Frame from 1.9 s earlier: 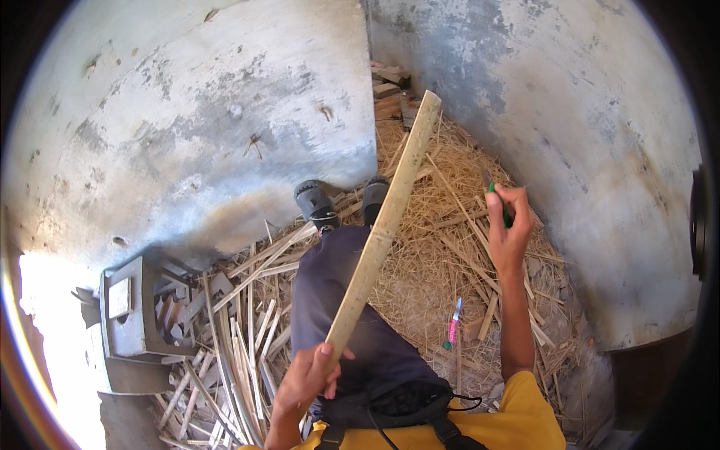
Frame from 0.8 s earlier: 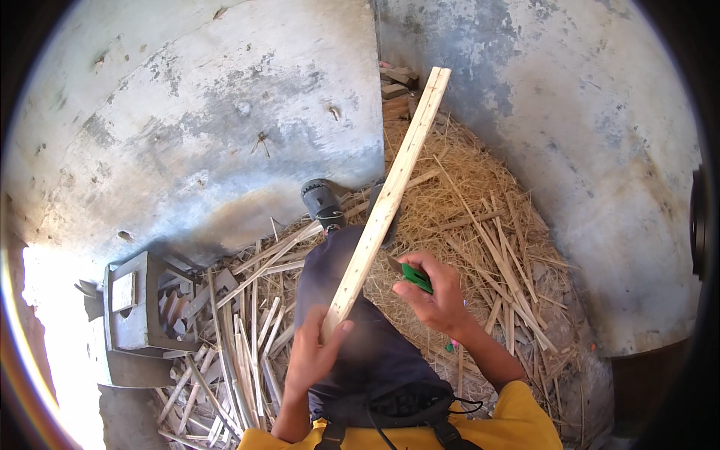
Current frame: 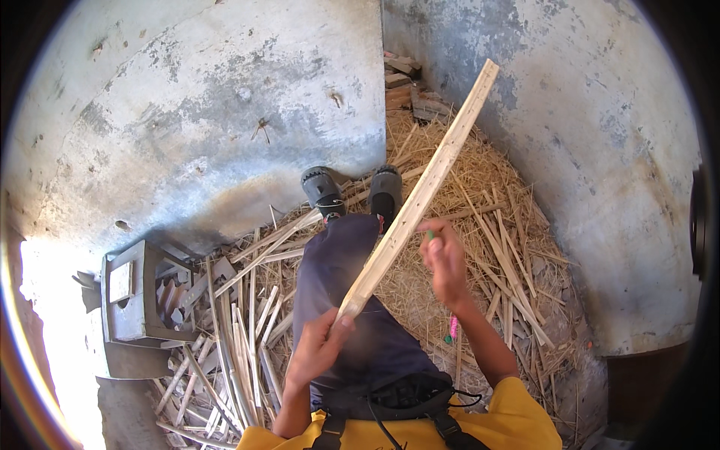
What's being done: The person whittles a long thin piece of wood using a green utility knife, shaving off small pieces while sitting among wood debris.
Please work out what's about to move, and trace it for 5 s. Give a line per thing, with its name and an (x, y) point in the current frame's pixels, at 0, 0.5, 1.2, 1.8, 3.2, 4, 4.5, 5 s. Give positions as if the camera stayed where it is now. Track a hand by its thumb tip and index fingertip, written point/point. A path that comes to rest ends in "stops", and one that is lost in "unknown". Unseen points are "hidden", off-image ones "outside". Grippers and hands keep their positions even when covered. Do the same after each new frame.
long bamboo strip: (425, 191) (425, 164) (410, 164) (391, 184) (432, 184) (438, 168) (425, 160) (377, 137)
green utility knife: (431, 238) (393, 293) (398, 271) (406, 240) (425, 250) (424, 246) (468, 240) (415, 256)
left hand: (349, 317)/(349, 330) (356, 313)/(360, 325) (352, 314)/(351, 322) (343, 322)/(343, 332) (358, 308)/(357, 307) (344, 305)/(347, 313) (344, 301)/(350, 308) (372, 276)/(370, 264)
right hand: (426, 242)/(418, 239) (379, 301)/(389, 286) (389, 276)/(399, 261) (398, 242)/(397, 245) (429, 248)/(423, 258) (417, 253)/(419, 261) (459, 231)/(447, 231) (389, 254)/(394, 232)

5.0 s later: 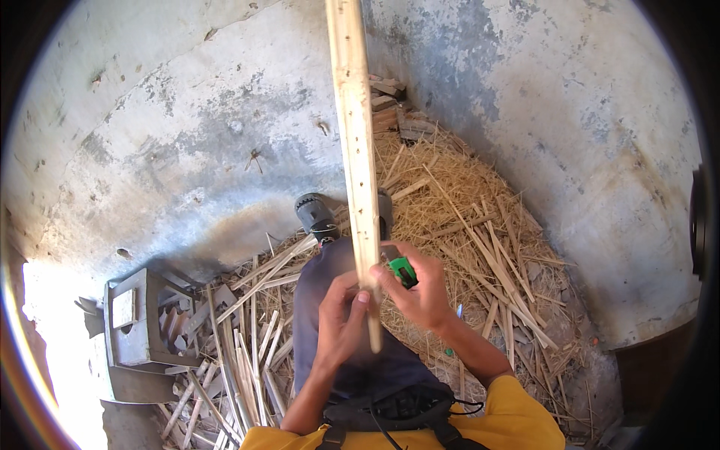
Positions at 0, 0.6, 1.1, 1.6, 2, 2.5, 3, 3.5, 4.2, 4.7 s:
long bamboo strip: (359, 163) (284, 311) (381, 292) (421, 225) (400, 204) (405, 208) (399, 214) (398, 216) (378, 242) (407, 232)
green utility knife: (401, 270) (435, 250) (426, 257) (453, 275) (395, 286) (389, 287) (388, 284) (390, 281) (471, 221) (448, 245)
left hand: (362, 292)/(360, 281) (365, 357)/(350, 344) (337, 332)/(317, 307) (358, 327)/(354, 337) (354, 324)/(359, 336) (359, 331)/(363, 336) (358, 329)/(361, 344) (356, 333)/(359, 349) (340, 346)/(342, 365) (352, 339)/(361, 356)
right hand: (376, 270)/(380, 249) (422, 264)/(422, 253) (421, 268)/(419, 257) (432, 262)/(436, 243) (388, 297)/(399, 279) (387, 298)/(391, 286) (387, 295)/(391, 283) (387, 292)/(391, 280) (457, 218)/(467, 215) (417, 245)/(417, 229)

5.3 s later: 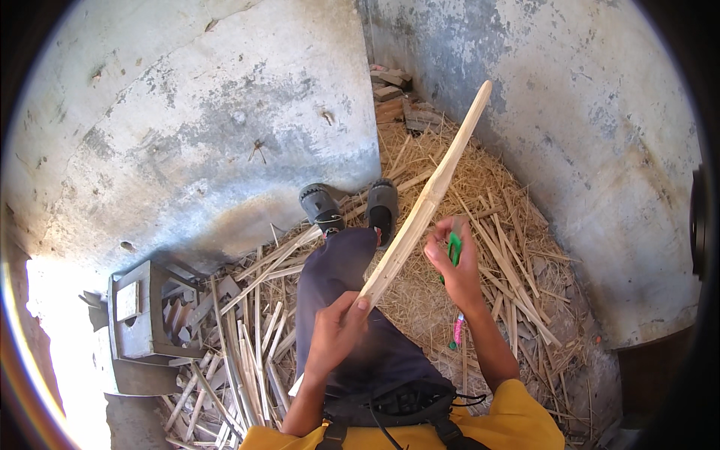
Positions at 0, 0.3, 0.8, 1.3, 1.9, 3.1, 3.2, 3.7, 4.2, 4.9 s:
long bamboo strip: (409, 234) (415, 215) (416, 213) (406, 217) (403, 220) (351, 165) (359, 163) (441, 164) (432, 176) (421, 194)
green utility knife: (453, 247) (412, 285) (397, 290) (398, 280) (413, 276) (433, 254) (437, 252) (449, 228) (423, 266) (405, 285)
left hand: (365, 302)/(371, 306) (362, 306)/(370, 305) (364, 313)/(372, 294) (358, 316)/(363, 299) (358, 317)/(366, 307) (400, 308)/(395, 287) (397, 305)/(392, 292) (350, 292)/(352, 281) (364, 297)/(357, 294) (367, 310)/(362, 311)
right hand: (428, 247)/(432, 230) (402, 293)/(411, 276) (393, 300)/(399, 285) (394, 288)/(401, 275) (414, 278)/(410, 270) (390, 253)/(394, 241) (393, 253)/(397, 234) (413, 220)/(414, 199) (387, 275)/(393, 234) (396, 296)/(407, 285)

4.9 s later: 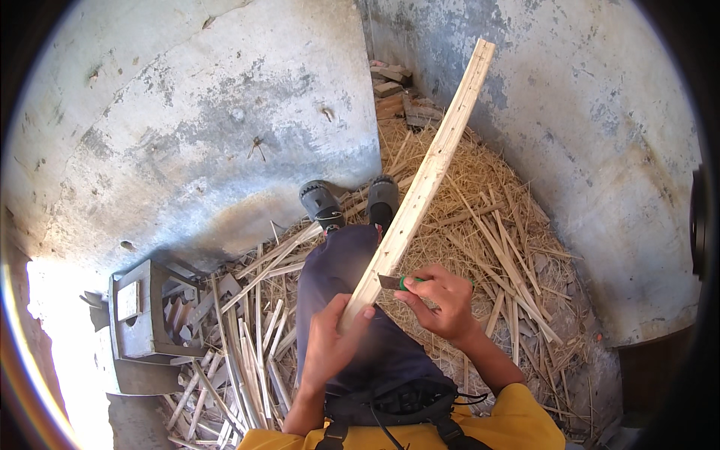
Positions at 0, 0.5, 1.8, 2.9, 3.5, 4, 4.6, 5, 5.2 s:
long bamboo strip: (422, 191) (414, 195) (415, 202) (415, 206) (405, 210) (386, 270) (406, 232) (386, 215) (385, 217)
green utility knife: (406, 283) (411, 276) (405, 287) (414, 276) (416, 275) (424, 262) (433, 247) (417, 263) (397, 290)
left hand: (368, 309)/(363, 310) (365, 312)/(358, 315) (367, 320)/(361, 319) (363, 326)/(355, 330) (357, 331)/(348, 329) (346, 362)/(338, 362) (350, 336)/(336, 324) (361, 312)/(354, 321) (360, 311)/(355, 321)
right hand: (397, 295)/(409, 284) (399, 287)/(406, 277) (392, 296)/(398, 286) (405, 287)/(410, 276) (399, 283)/(404, 271) (496, 180)/(498, 185) (401, 240)/(400, 238) (396, 266)/(403, 254) (390, 298)/(398, 284)

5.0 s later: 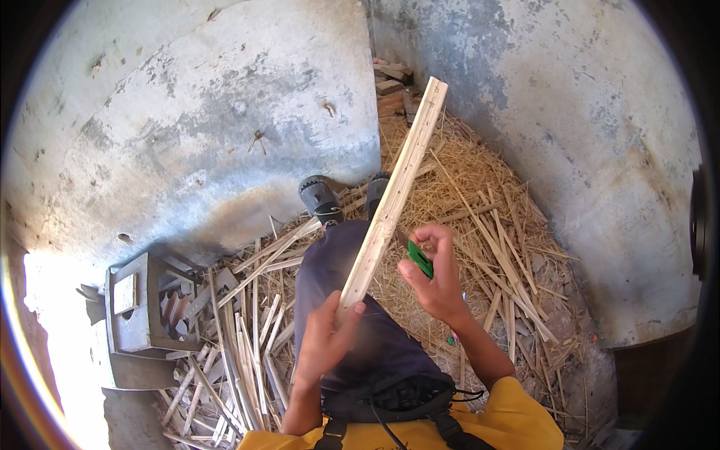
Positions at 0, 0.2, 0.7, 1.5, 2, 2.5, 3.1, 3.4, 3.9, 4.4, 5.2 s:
long bamboo strip: (388, 209) (387, 210) (395, 214) (380, 248) (386, 220) (398, 221) (395, 270) (385, 245) (407, 251) (388, 230) (385, 238)
green utility knife: (419, 256) (398, 283) (394, 283) (479, 192) (389, 293) (388, 299) (487, 174) (442, 235) (438, 244) (418, 268) (387, 290)
left hand: (361, 306)/(354, 314) (360, 304)/(355, 314) (364, 309)/(356, 321) (352, 338)/(347, 344) (364, 320)/(360, 316) (369, 324)/(366, 324) (354, 354)/(346, 355) (345, 339)/(342, 350) (368, 329)/(366, 304) (357, 301)/(361, 303) (358, 310)/(351, 306)
right hand: (398, 259)/(405, 247) (391, 291)/(399, 277) (391, 292)/(396, 281) (474, 198)/(473, 197) (385, 304)/(390, 285) (383, 307)/(391, 290) (485, 180)/(477, 185) (437, 226)/(423, 214) (411, 247)/(405, 227) (412, 278)/(410, 260) (382, 301)/(385, 278)

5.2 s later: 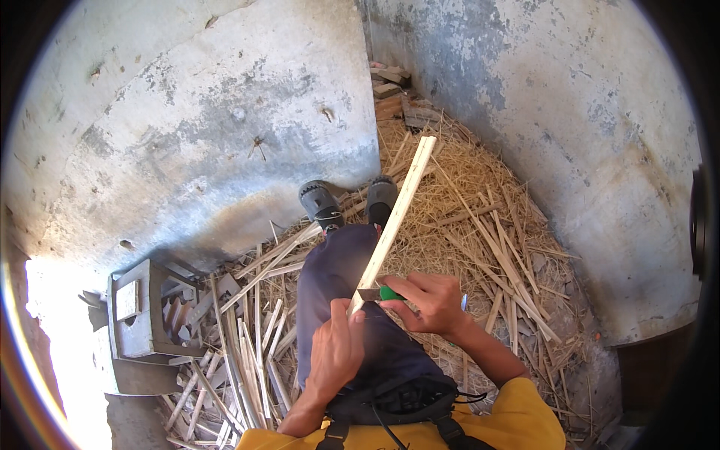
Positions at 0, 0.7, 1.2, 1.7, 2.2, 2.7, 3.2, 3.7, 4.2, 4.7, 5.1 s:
long bamboo strip: (385, 242) (377, 285) (375, 256) (379, 257) (359, 296) (372, 259) (366, 285) (366, 275) (372, 271) (363, 278) (370, 307)
green utility knife: (387, 294) (395, 289) (400, 286) (385, 297) (478, 203) (384, 300) (428, 221) (399, 282) (399, 284) (404, 253) (464, 196)
left hand: (359, 313)/(352, 309) (350, 342)/(341, 340) (363, 315)/(345, 310) (366, 314)/(347, 308) (355, 337)/(336, 333) (363, 317)/(342, 314) (361, 338)/(340, 336) (362, 327)/(341, 324) (366, 326)/(344, 323) (356, 333)/(337, 330) (358, 356)/(339, 350)
right hand: (382, 304)/(385, 282) (494, 179)/(487, 183) (395, 293)/(398, 279) (383, 302)/(388, 286) (474, 208)/(468, 211) (379, 310)/(385, 293) (427, 234)/(432, 226) (396, 286)/(401, 277) (389, 294)/(397, 280) (396, 261)/(404, 252) (449, 191)/(453, 198)

